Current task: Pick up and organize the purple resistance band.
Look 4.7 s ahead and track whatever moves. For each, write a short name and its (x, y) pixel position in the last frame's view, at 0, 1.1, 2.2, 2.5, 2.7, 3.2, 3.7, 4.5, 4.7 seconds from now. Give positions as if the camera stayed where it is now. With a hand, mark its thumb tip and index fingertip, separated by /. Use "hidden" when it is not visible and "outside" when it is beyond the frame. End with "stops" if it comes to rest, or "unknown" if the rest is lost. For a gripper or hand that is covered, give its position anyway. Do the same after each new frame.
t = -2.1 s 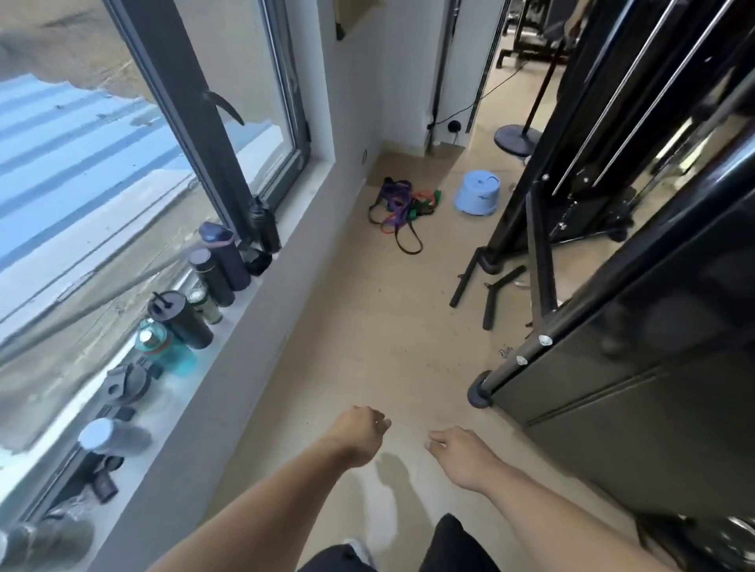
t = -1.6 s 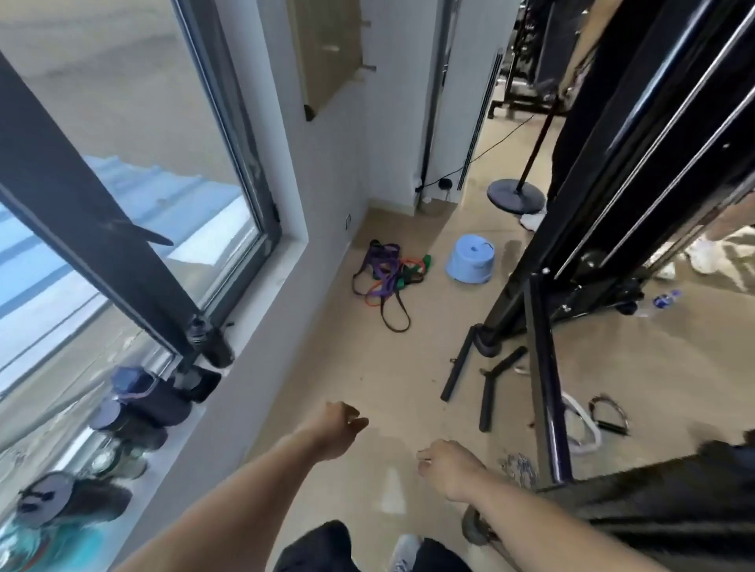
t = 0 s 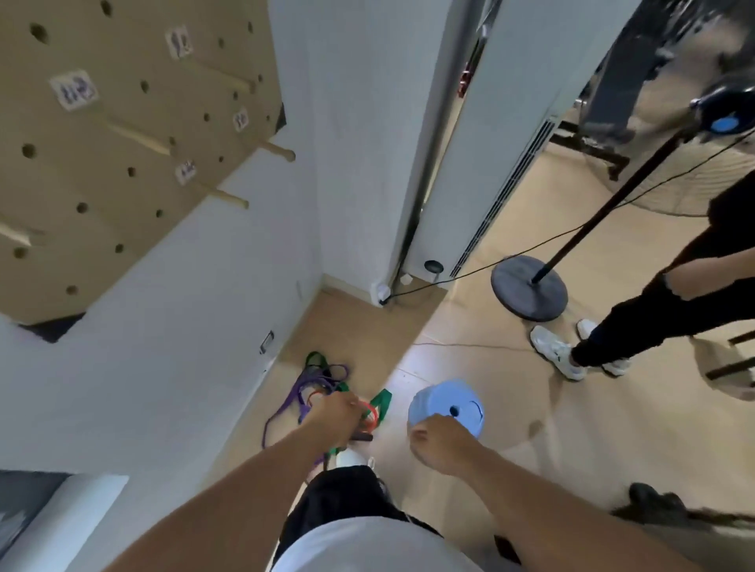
purple resistance band: (307, 387) (307, 387) (303, 410) (306, 417) (306, 430) (278, 401) (272, 431) (275, 467) (280, 444)
orange resistance band: (370, 414) (370, 414) (370, 414) (360, 416) (356, 415) (350, 426) stops
left hand: (358, 408)/(362, 419) (323, 315)/(334, 318) (314, 425)/(302, 436) (332, 421)/(317, 433) (344, 421)/(324, 430) (352, 389)/(308, 409) (301, 409)/(303, 417) (286, 475)/(306, 464) (297, 455)/(317, 447)
right hand: (420, 438)/(428, 448) (353, 273)/(352, 281) (338, 426)/(323, 426) (338, 414)/(330, 413) (336, 414)/(327, 413) (341, 404)/(333, 402) (311, 428)/(307, 433) (336, 441)/(328, 439) (352, 443)/(313, 452)

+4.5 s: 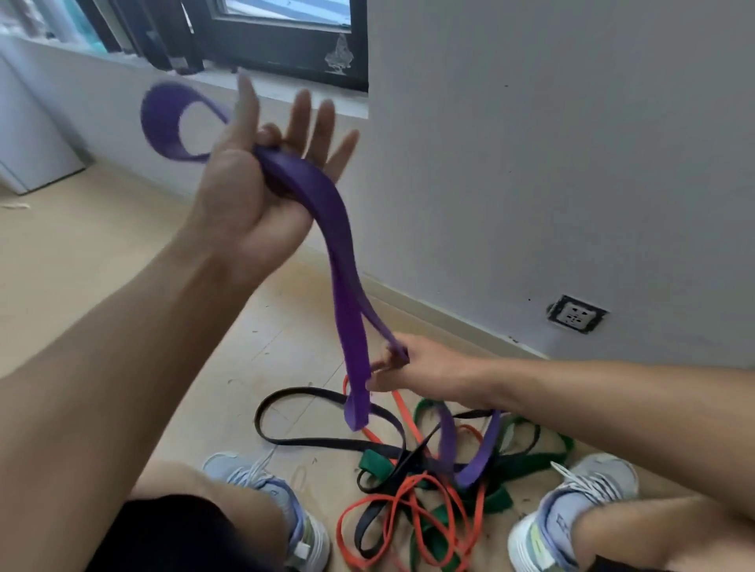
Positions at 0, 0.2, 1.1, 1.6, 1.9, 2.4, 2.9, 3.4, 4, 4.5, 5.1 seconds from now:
purple resistance band: (342, 265) (375, 269) (415, 306) (376, 206) (397, 223) (408, 247) (407, 227) (401, 222) (311, 224) (318, 220) (355, 216)
left hand: (256, 75)/(273, 134) (286, 60)/(300, 132) (441, 342)/(423, 274) (402, 226)/(387, 227) (378, 265)/(355, 253) (436, 268)/(419, 256) (435, 243)/(406, 231) (409, 196)/(379, 210) (260, 164)/(263, 184) (276, 159)/(274, 175) (333, 180)/(328, 184)
right hand: (368, 388)/(375, 371) (347, 417)/(352, 329) (392, 329)/(397, 293) (400, 381)/(408, 352) (437, 312)/(453, 283) (411, 310)/(414, 277) (387, 353)/(400, 322) (407, 383)/(397, 362) (474, 412)/(465, 395) (507, 340)/(501, 334) (517, 368)/(510, 361)

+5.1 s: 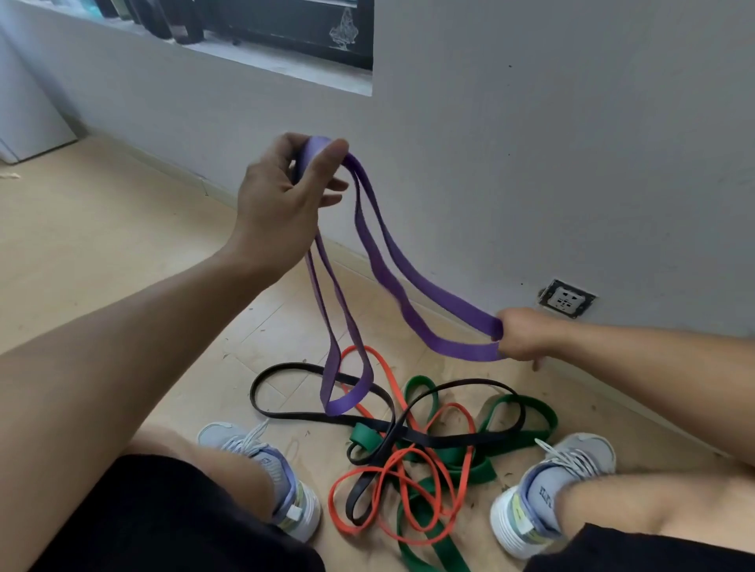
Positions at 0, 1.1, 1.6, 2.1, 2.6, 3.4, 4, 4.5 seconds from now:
purple resistance band: (356, 189) (401, 208) (380, 254) (398, 240) (414, 250) (402, 309) (389, 287) (390, 285)
left hand: (338, 145)/(332, 151) (431, 212)/(397, 208) (383, 136)/(367, 157) (315, 125)/(321, 154) (401, 189)/(358, 188) (399, 348)/(409, 290) (394, 309)/(381, 287) (399, 302)/(386, 285)
right hand: (507, 346)/(500, 339) (376, 336)/(384, 297) (371, 343)/(382, 326) (403, 296)/(414, 283) (426, 305)/(433, 287) (399, 343)/(399, 298) (401, 331)/(412, 318) (402, 354)/(407, 334)

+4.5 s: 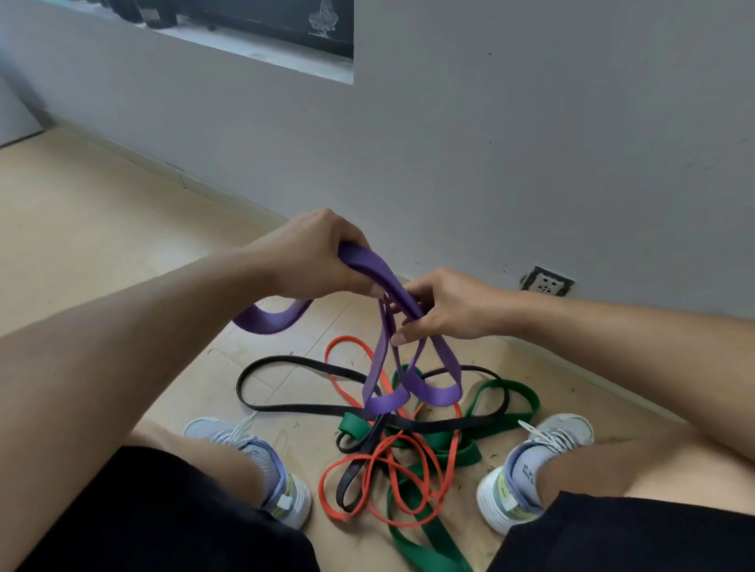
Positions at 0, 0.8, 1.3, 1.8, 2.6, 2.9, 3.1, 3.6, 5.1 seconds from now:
purple resistance band: (375, 271) (387, 216) (390, 238) (386, 240) (387, 245) (386, 236) (384, 234) (387, 234) hidden
left hand: (384, 287)/(371, 271) (393, 240)/(377, 220) (397, 252)/(381, 239) (386, 258)/(377, 237) (401, 259)/(386, 246) (403, 254)/(391, 235) (396, 251)/(385, 225) (397, 251)/(383, 227) unknown
right hand: (389, 339)/(393, 321) (407, 244)/(408, 211) (419, 271)/(414, 238) (424, 265)/(421, 235) (425, 314)/(415, 274) (390, 293)/(391, 270) (391, 285)/(391, 272) (418, 299)/(405, 266) unknown

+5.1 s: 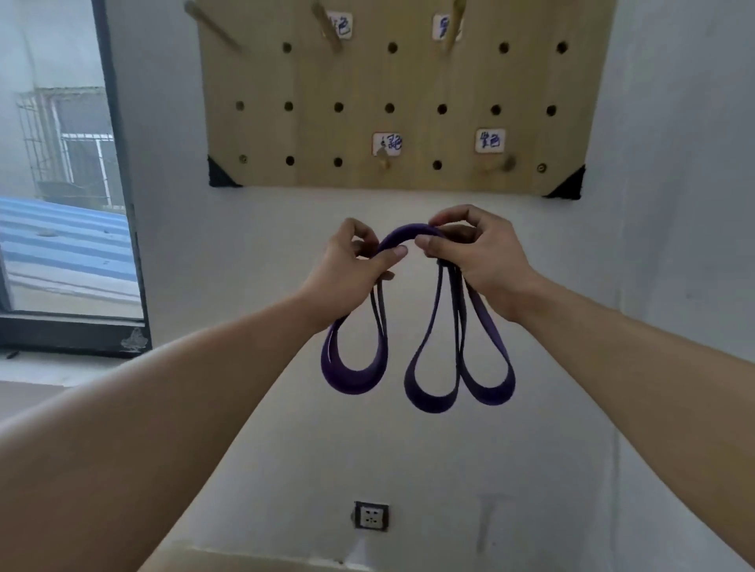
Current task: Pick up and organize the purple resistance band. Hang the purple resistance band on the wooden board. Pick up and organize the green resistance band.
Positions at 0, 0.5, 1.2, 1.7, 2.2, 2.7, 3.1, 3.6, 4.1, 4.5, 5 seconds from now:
purple resistance band: (410, 233) (484, 140) (488, 162) (486, 161) (472, 210) (455, 295) hidden hidden hidden hidden hidden
left hand: (403, 246)/(377, 247) (477, 147)/(476, 142) (476, 174)/(476, 177) (475, 170)/(474, 173) (443, 288)/(432, 253) (287, 550)/(277, 505) outside outside outside outside outside
right hand: (419, 243)/(430, 229) (495, 137)/(506, 124) (503, 151)/(496, 143) (511, 173)/(499, 135) (482, 231)/(492, 203) (291, 514)/(295, 489) outside outside outside outside outside

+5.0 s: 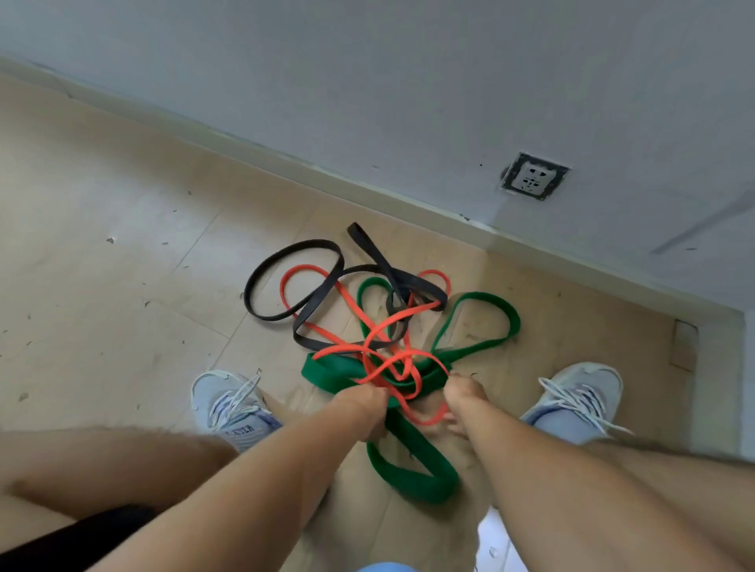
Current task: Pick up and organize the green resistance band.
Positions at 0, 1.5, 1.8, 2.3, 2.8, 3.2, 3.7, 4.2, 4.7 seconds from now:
green resistance band: (399, 413) (422, 314) (410, 244) (488, 160) (535, 243) (529, 240) (555, 192) (541, 224) (598, 138)
left hand: (379, 425)/(376, 406) (423, 202)/(367, 121) (478, 81)/(400, 93) outside (438, 212)/(454, 90) (441, 172)/(390, 154) (417, 167)/(410, 96) (487, 186)/(437, 151) (484, 56)/(438, 43)
right hand: (449, 373)/(455, 390) (415, 57)/(408, 58) outside (416, 219)/(431, 223) (445, 147)/(432, 124) (436, 187)/(440, 166) (445, 169)/(473, 132) (453, 203)/(481, 167) (474, 127)/(489, 126)

